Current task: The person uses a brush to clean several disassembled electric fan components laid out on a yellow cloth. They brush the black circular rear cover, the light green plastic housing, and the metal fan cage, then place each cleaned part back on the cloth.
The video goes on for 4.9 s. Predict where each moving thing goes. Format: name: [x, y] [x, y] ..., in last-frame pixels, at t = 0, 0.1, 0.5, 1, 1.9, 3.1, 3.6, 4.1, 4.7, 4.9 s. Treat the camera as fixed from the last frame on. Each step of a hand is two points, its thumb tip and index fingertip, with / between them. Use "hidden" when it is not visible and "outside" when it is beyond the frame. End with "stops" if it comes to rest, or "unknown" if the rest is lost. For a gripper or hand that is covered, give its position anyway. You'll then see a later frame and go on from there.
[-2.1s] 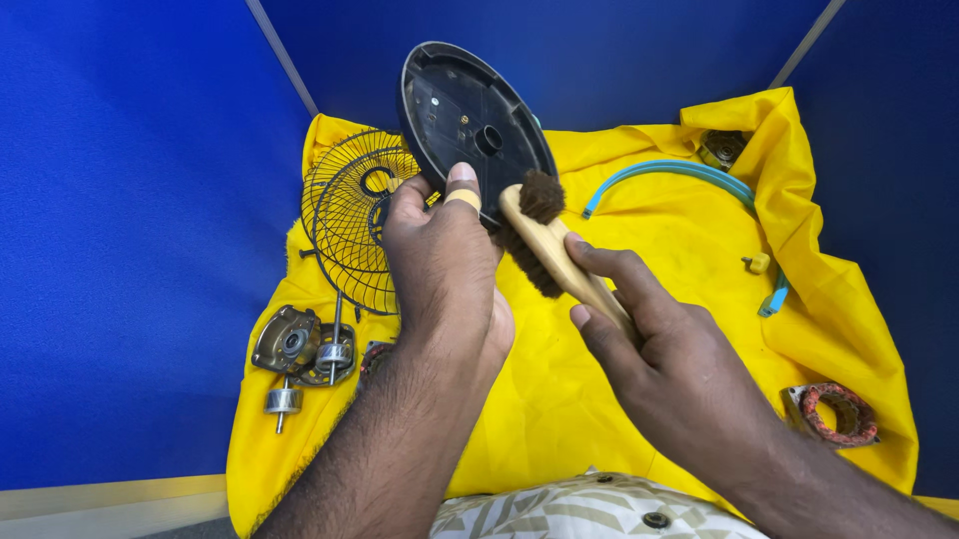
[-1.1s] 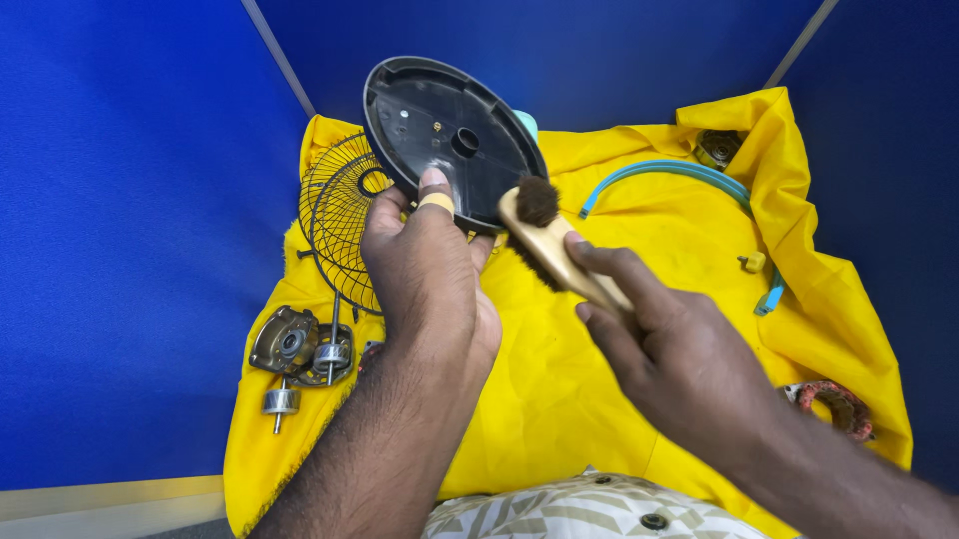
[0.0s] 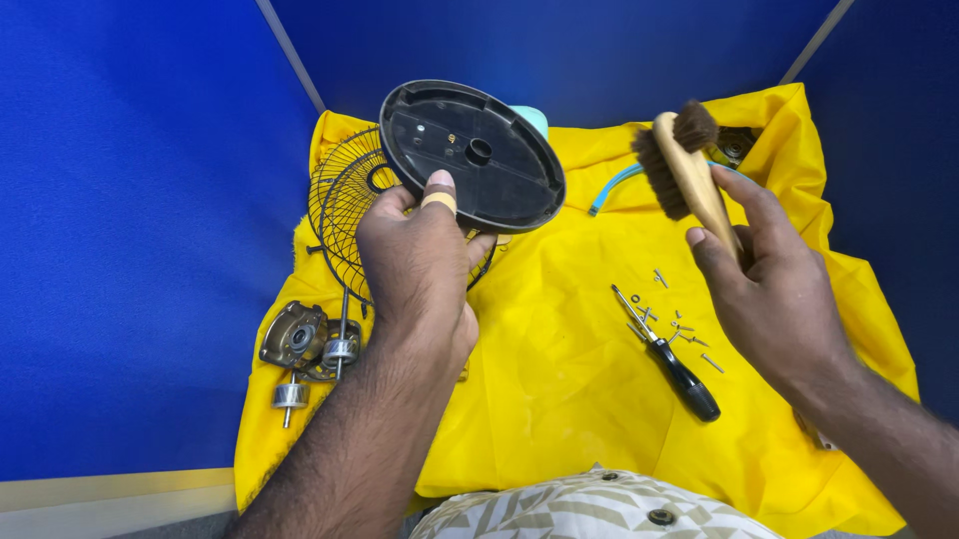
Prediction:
black circular fan cover: [472, 154] [467, 156] [489, 166] [484, 163] [471, 136] [479, 123] [480, 124] [476, 143] [485, 138] [475, 135]
wooden brush with brown bristles: [692, 183] [636, 204] [634, 224] [607, 214] [588, 241] [586, 252] [580, 256] [640, 219] [591, 264] [638, 229]
left hand: [440, 171]/[461, 179] [440, 168]/[459, 177] [451, 172]/[472, 188] [458, 169]/[463, 176] [441, 156]/[447, 157] [453, 143]/[454, 143] [456, 146]/[460, 145] [449, 153]/[450, 156] [453, 155]/[448, 153] [443, 156]/[436, 153]
right hand: [686, 237]/[706, 175] [654, 262]/[659, 195] [647, 272]/[654, 213] [632, 281]/[630, 210] [629, 304]/[621, 234] [609, 315]/[600, 247] [614, 317]/[600, 244] [656, 279]/[650, 218] [633, 313]/[622, 248] [655, 285]/[657, 221]

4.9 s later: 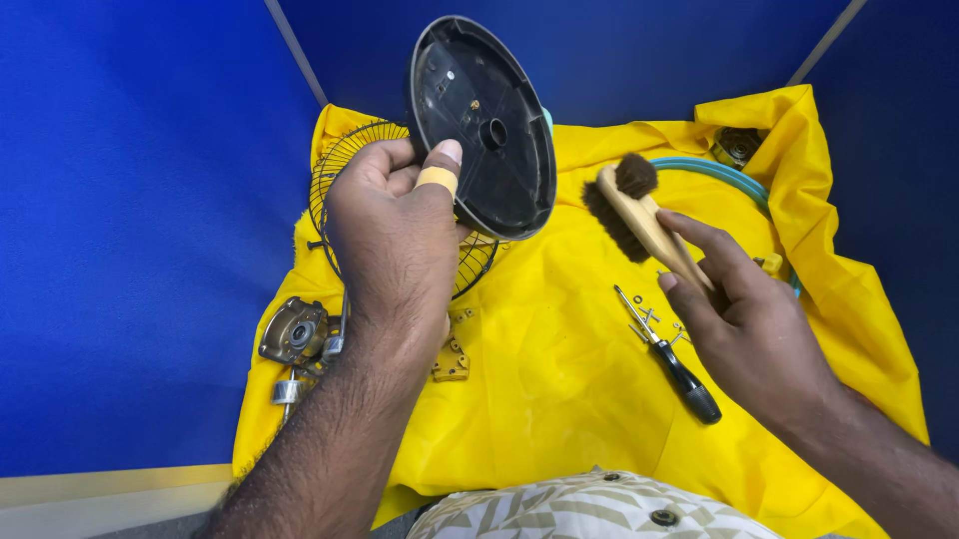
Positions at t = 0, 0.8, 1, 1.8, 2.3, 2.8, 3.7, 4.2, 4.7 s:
black circular fan cover: [482, 129] [543, 139] [549, 125] [504, 101] [484, 111] [493, 100] [522, 116] [506, 167] [474, 152]
wooden brush with brown bristles: [646, 228] [693, 151] [693, 157] [594, 219] [635, 187] [584, 222] [579, 244] [657, 205] [605, 263]
left hand: [449, 150]/[442, 147] [445, 138]/[457, 132] [494, 150]/[514, 157] [490, 180]/[503, 167] [474, 178]/[493, 173] [486, 166]/[496, 171] [498, 183]/[502, 183] [481, 210]/[497, 206] [443, 195]/[458, 193]
right hand: [662, 285]/[665, 220] [640, 189]/[656, 203] [627, 182]/[651, 187] [648, 272]/[625, 208] [654, 262]/[647, 196] [636, 284]/[623, 222] [626, 303]/[615, 252] [663, 267]/[661, 220] [635, 319]/[621, 269]

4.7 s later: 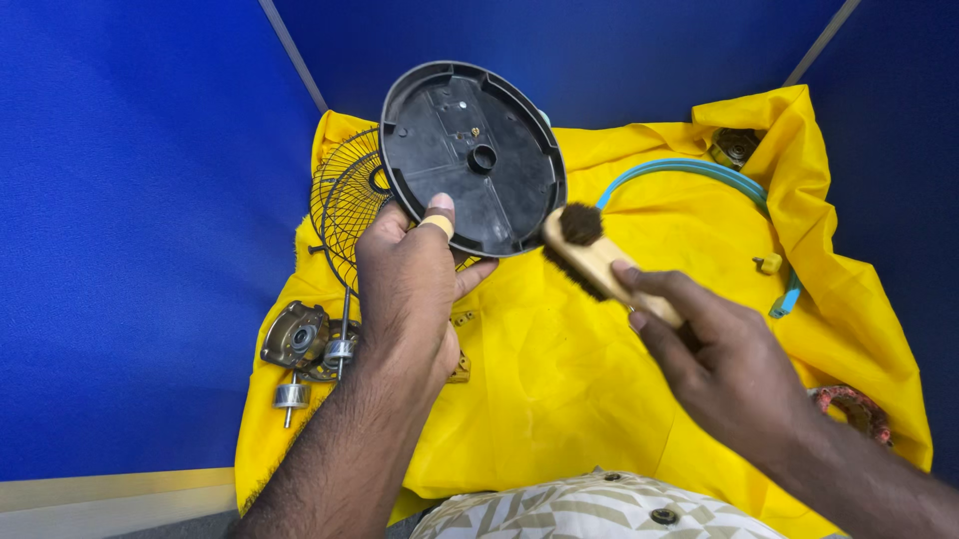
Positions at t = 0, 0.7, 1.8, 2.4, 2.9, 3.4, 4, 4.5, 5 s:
black circular fan cover: [474, 159] [489, 162] [483, 157] [532, 201] [510, 171] [491, 147] [497, 163] [500, 178] [496, 177]
wooden brush with brown bristles: [605, 266] [622, 232] [595, 245] [690, 175] [664, 160] [609, 236] [622, 231] [643, 229] [627, 239]
left hand: [443, 201]/[459, 199] [457, 203]/[473, 202] [452, 193]/[467, 188] [467, 201]/[490, 199] [498, 210]/[506, 196] [489, 210]/[486, 185] [481, 216]/[479, 192] [468, 218]/[473, 202] [459, 203]/[460, 189]
right hand: [635, 322]/[621, 272] [646, 289]/[632, 243] [623, 297]/[614, 247] [658, 230]/[670, 248] [646, 214]/[637, 223] [633, 290]/[613, 227] [656, 281]/[635, 216] [654, 273]/[643, 222] [651, 284]/[635, 236]

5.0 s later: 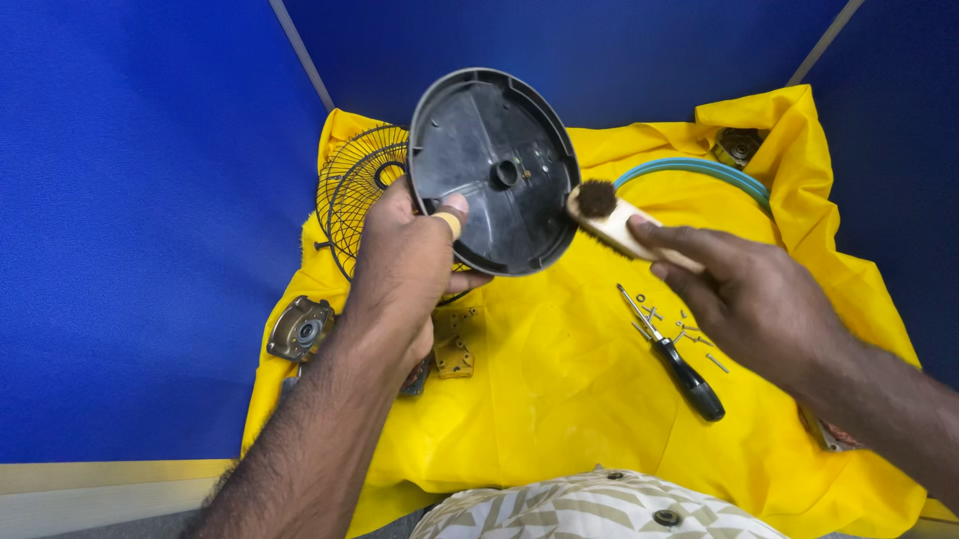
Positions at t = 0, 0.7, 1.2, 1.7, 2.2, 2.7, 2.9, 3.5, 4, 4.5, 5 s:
black circular fan cover: [496, 171] [495, 186] [480, 185] [484, 181] [478, 183] [472, 178] [479, 177] [473, 168] [465, 168] [489, 184] [483, 195]
wooden brush with brown bristles: [628, 232] [564, 293] [599, 257] [608, 253] [605, 247] [590, 254] [584, 267] [577, 262] [668, 179] [591, 260] [568, 283]
left hand: [460, 196]/[461, 183] [449, 202]/[461, 188] [449, 209]/[471, 214] [457, 217]/[475, 222] [493, 233]/[491, 220] [490, 227]/[490, 206] [494, 229]/[498, 220] [480, 214]/[490, 209] [469, 203]/[478, 205] [469, 210]/[479, 208] [451, 220]/[467, 215]
right hand: [652, 278]/[636, 229] [592, 342]/[578, 293] [623, 313]/[613, 263] [628, 301]/[616, 245] [630, 291]/[610, 235] [629, 315]/[618, 268] [603, 312]/[592, 253] [593, 308]/[588, 251] [700, 235]/[692, 183] [623, 316]/[613, 268] [607, 332]/[594, 273]

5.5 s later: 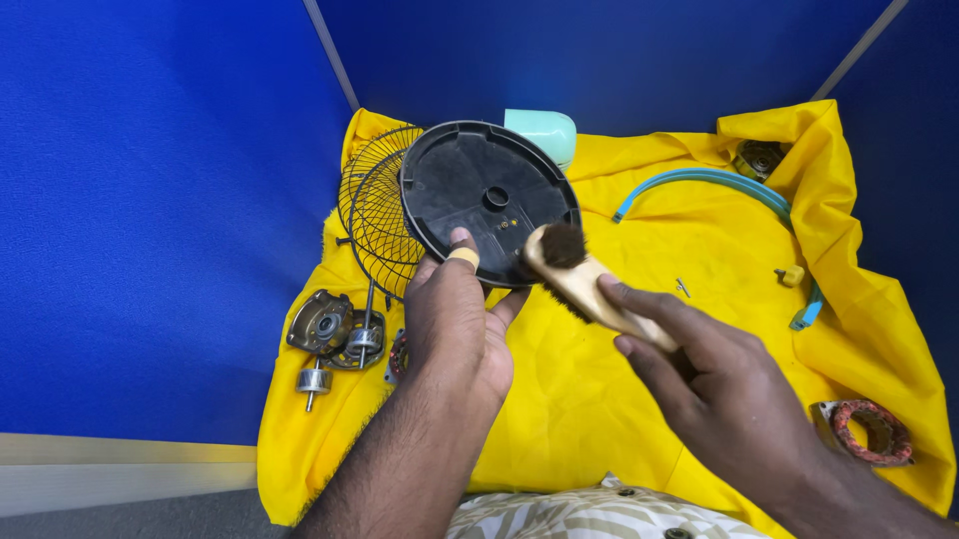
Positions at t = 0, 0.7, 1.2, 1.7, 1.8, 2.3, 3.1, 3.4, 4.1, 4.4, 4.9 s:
black circular fan cover: [491, 202] [495, 177] [498, 173] [516, 159] [501, 147] [515, 150] [507, 164] [519, 170] [513, 181] stops
wooden brush with brown bristles: [587, 290] [604, 284] [633, 256] [654, 222] [625, 246] [597, 280] [584, 283] [582, 291] [572, 290] [626, 270] [624, 267]
left hand: [458, 231]/[469, 217] [464, 211]/[478, 197] [468, 206]/[485, 197] [484, 189]/[502, 182] [471, 181]/[490, 171] [469, 185]/[490, 177] [493, 201]/[503, 196] [481, 217]/[490, 204] [462, 203]/[483, 206] [488, 202]/[499, 202] [499, 217]/[500, 208]
right hand: [620, 353]/[608, 293] [635, 347]/[630, 287] [653, 308]/[650, 256] [669, 274]/[666, 221] [651, 302]/[646, 251] [640, 332]/[628, 285] [601, 335]/[593, 290] [611, 347]/[603, 298] [604, 350]/[594, 297] [648, 318]/[644, 274] [655, 321]/[639, 259]

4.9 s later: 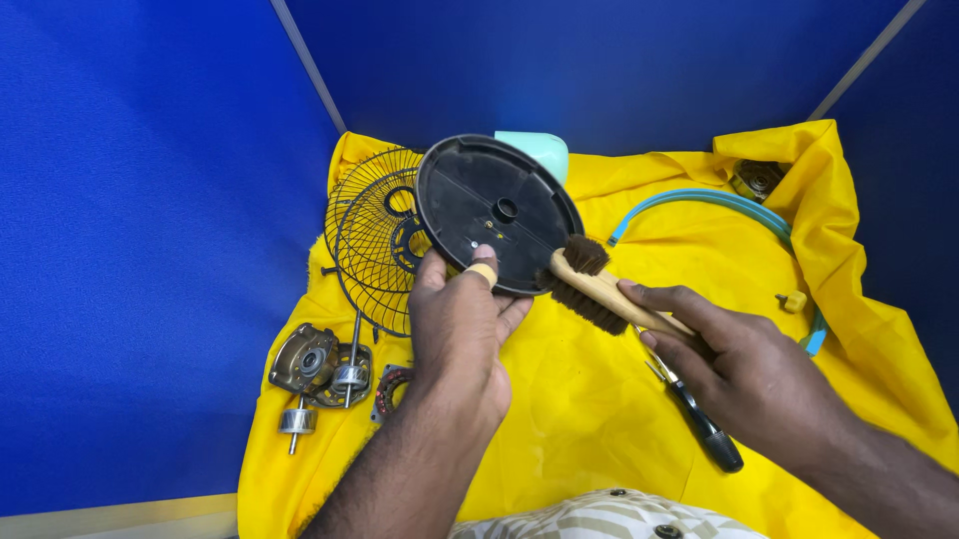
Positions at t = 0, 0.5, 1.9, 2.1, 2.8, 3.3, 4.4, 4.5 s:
black circular fan cover: [501, 214] [497, 232] [486, 222] [487, 221] [525, 261] [530, 261] [539, 262] [560, 271]
wooden brush with brown bristles: [608, 293] [636, 254] [569, 313] [605, 278] [626, 252] [571, 292] [623, 246] [616, 232]
left hand: [485, 246]/[486, 237] [411, 230]/[432, 229] [422, 217]/[427, 203] [425, 213]/[434, 202] [460, 233]/[470, 231] [461, 251]/[480, 244] [472, 243]/[498, 244] [495, 252]/[524, 255]
right hand: [640, 346]/[623, 285] [665, 306]/[661, 253] [600, 361]/[590, 309] [633, 334]/[626, 285] [643, 294]/[647, 250] [595, 337]/[587, 288] [648, 287]/[644, 249] [632, 275]/[632, 233]

